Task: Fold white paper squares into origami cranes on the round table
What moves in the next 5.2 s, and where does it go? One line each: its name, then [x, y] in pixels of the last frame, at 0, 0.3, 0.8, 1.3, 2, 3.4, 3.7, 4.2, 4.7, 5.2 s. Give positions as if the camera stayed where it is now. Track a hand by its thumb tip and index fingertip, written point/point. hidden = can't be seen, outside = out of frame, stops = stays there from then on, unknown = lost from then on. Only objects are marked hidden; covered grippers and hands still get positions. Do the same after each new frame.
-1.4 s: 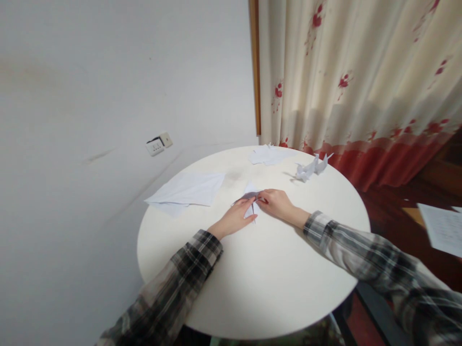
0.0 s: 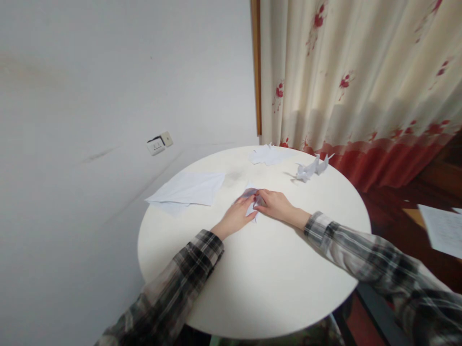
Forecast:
left hand: [256, 212]/[256, 197] [258, 215]/[256, 198] [259, 224]/[255, 199] [259, 214]/[259, 205] [258, 217]/[258, 202] [254, 207]/[251, 206] [253, 207]/[251, 205] [253, 205]/[250, 207] [253, 203]/[251, 207] [254, 208]/[251, 207]
right hand: [256, 208]/[256, 197] [256, 206]/[256, 196] [256, 207]/[256, 196] [257, 204]/[257, 198] [258, 204]/[258, 184] [253, 216]/[249, 198] [253, 209]/[249, 198] [254, 208]/[252, 196] stops

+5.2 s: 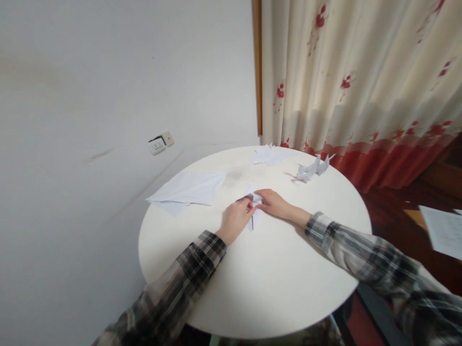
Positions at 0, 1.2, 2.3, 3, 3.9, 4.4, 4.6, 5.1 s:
partly folded white origami paper: [253, 206] [251, 199] [251, 199] [252, 213] [252, 221] stops
left hand: [254, 208]/[252, 206] [257, 212]/[261, 210] [257, 216]/[271, 211] [250, 202]/[251, 197] [256, 203]/[255, 203] [254, 203]/[256, 200] [255, 203]/[254, 197] [253, 202]/[255, 204]
right hand: [256, 207]/[254, 194] [261, 197]/[263, 202] [259, 198]/[266, 204] [256, 204]/[266, 208] [254, 209]/[258, 211] stops

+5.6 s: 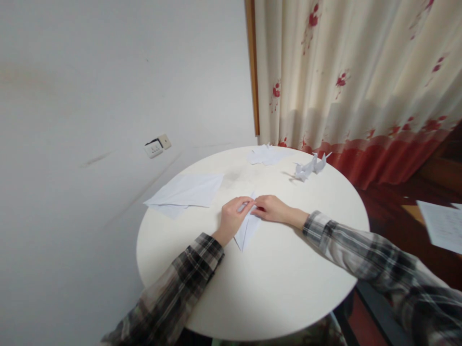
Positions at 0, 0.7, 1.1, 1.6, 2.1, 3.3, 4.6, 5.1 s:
partly folded white origami paper: [248, 222] [250, 210] [251, 201] [255, 199] [255, 199] [257, 200] stops
left hand: [253, 203]/[253, 203] [246, 205]/[245, 201] [243, 202]/[238, 202] [250, 211]/[246, 212] [254, 213]/[253, 214] [260, 227]/[255, 215] [260, 226]/[254, 209] [260, 225]/[254, 209]
right hand: [252, 213]/[255, 212] [256, 204]/[261, 205] [261, 197]/[264, 198] [261, 198]/[265, 199] [262, 198]/[265, 199] [261, 200]/[265, 196] [258, 205]/[260, 206] [257, 205]/[260, 206]

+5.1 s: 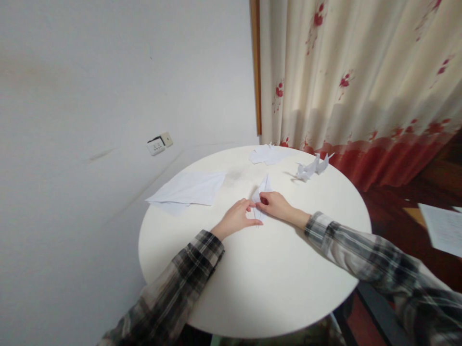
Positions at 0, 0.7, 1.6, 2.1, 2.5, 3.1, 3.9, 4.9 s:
partly folded white origami paper: [261, 197] [260, 197] [261, 197] [261, 198] [262, 199] [260, 202] [255, 212] [259, 212]
left hand: [262, 225]/[255, 208] [263, 225]/[256, 212] [264, 226]/[260, 212] [264, 226]/[260, 212] [264, 225]/[260, 211] [263, 221]/[259, 210] [254, 209]/[251, 211] [255, 211]/[250, 215]
right hand: [259, 204]/[262, 206] [257, 202]/[253, 196] [260, 201]/[259, 200] [263, 192]/[262, 190] [269, 187]/[269, 188] [263, 202]/[263, 197] [257, 212]/[259, 203] [257, 209]/[261, 196]

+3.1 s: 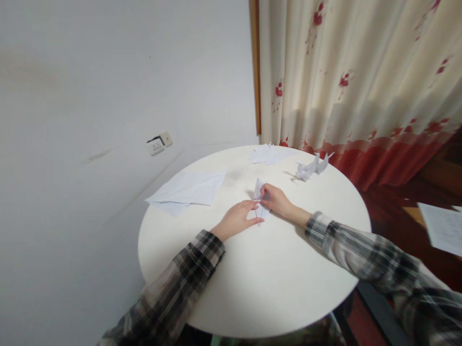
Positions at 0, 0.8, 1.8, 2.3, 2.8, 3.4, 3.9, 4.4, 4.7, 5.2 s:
partly folded white origami paper: [260, 202] [255, 212] [259, 212] [258, 213] [257, 219] [256, 210] [254, 212] [256, 210] [257, 205] [256, 204]
left hand: [263, 221]/[259, 210] [254, 209]/[251, 210] [255, 210]/[250, 214] [254, 207]/[253, 212] [254, 205]/[260, 206] [252, 207]/[254, 202] [249, 205]/[250, 205] [255, 209]/[258, 207] stops
right hand: [263, 202]/[263, 197] [257, 211]/[259, 203] [257, 208]/[261, 196] [255, 211]/[252, 196] [252, 212]/[249, 198] [255, 207]/[253, 189] [259, 202]/[252, 195] [259, 200]/[253, 199] [260, 199]/[259, 200] [264, 203]/[261, 203]

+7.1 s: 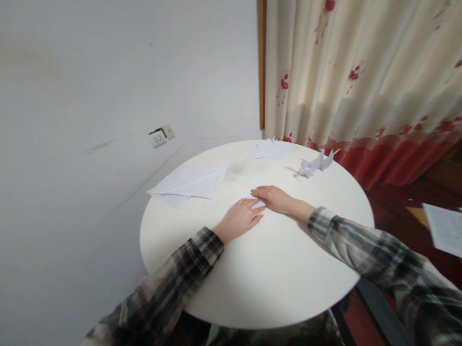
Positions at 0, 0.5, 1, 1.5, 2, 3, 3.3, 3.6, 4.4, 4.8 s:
left hand: [261, 216]/[266, 208] [254, 204]/[257, 197] [253, 210]/[255, 196] [251, 202]/[251, 205] [250, 202]/[253, 201] [254, 206]/[254, 204] [252, 207]/[258, 209] [251, 207]/[259, 210] [255, 209]/[258, 205] [253, 204]/[257, 203]
right hand: [261, 200]/[250, 195] [258, 202]/[250, 193] [256, 210]/[251, 193] [258, 202]/[259, 204] [260, 201]/[256, 199] [263, 205]/[257, 209] [262, 204]/[258, 207] [259, 216]/[258, 211] [259, 211]/[255, 205] [258, 203]/[256, 205]

